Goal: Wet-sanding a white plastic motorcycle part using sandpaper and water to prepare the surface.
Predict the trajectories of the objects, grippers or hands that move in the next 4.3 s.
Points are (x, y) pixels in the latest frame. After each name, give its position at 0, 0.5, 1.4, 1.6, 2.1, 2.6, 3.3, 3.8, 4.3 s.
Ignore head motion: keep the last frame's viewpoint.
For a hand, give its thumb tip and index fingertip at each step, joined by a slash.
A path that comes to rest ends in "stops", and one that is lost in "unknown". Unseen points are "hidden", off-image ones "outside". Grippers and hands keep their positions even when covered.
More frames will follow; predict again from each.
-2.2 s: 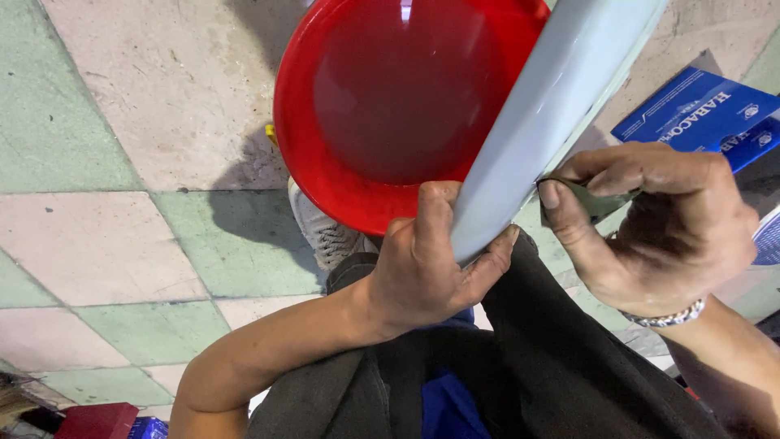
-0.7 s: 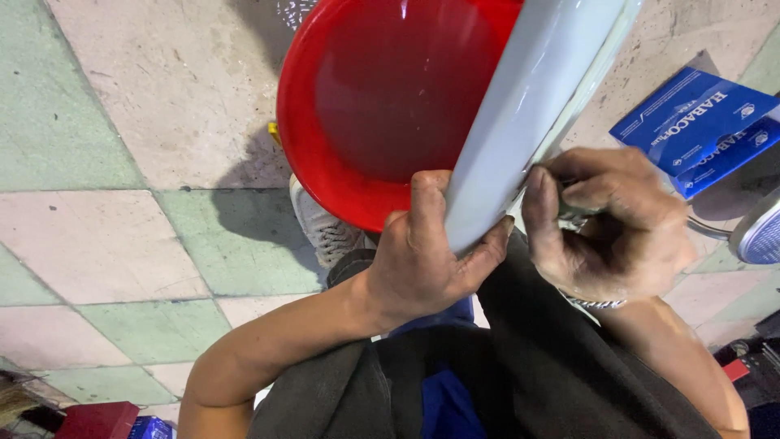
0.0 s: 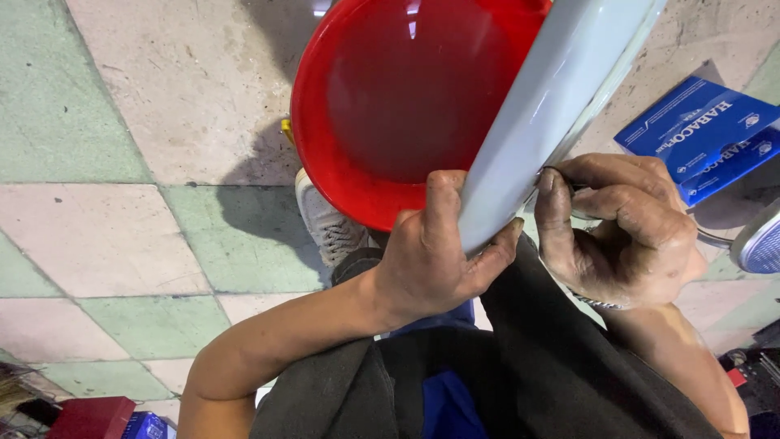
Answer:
white slotted plastic motorcycle cover: (558, 95) (555, 94) (564, 90) (567, 92) (567, 95) (561, 97) (529, 122) (505, 123) (501, 125)
dark folded sandpaper piece: (576, 205) (558, 186) (548, 184) (553, 181) (558, 174) (585, 145) (611, 154) (593, 139) (588, 147)
left hand: (517, 229)/(468, 181) (519, 232)/(469, 181) (518, 229)/(470, 180) (518, 231)/(468, 180) (517, 231)/(470, 180) (515, 230)/(467, 175) (502, 200)/(458, 94) (497, 204)/(455, 95) (499, 200)/(453, 97)
right hand: (541, 179)/(584, 220) (544, 185)/(569, 204) (555, 209)/(564, 218) (555, 213)/(569, 207) (563, 202)/(576, 198) (592, 179)/(601, 183) (561, 150)/(595, 126) (553, 141)/(570, 120) (556, 122)/(563, 122)

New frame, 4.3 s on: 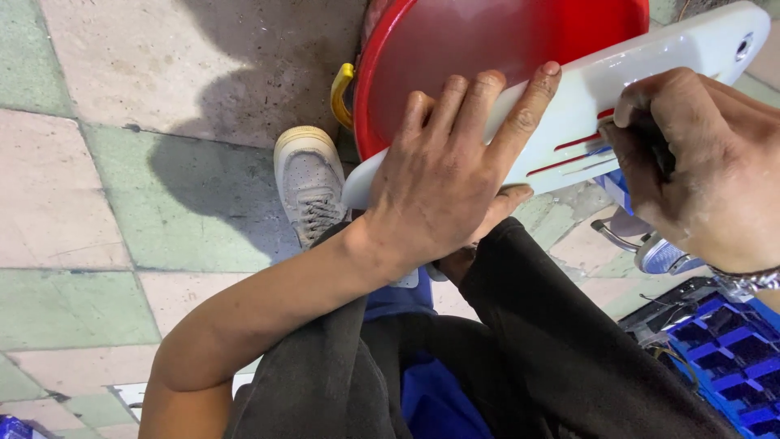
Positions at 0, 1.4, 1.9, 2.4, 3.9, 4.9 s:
white slotted plastic motorcycle cover: (567, 110) (565, 122) (566, 121) (574, 122) (604, 113) (610, 109)
dark folded sandpaper piece: (650, 144) (650, 151) (655, 151) (737, 160) (736, 97) (620, 180)
left hand: (526, 187)/(548, 69) (529, 191)/(547, 71) (526, 191)/(546, 73) (519, 198)/(540, 78) (533, 200)/(530, 96) (525, 196)/(526, 92)
right hand: (618, 116)/(633, 116) (610, 127)/(667, 115) (625, 140)/(652, 139) (742, 115)/(739, 126) (726, 43)/outside (618, 165)/(673, 143)

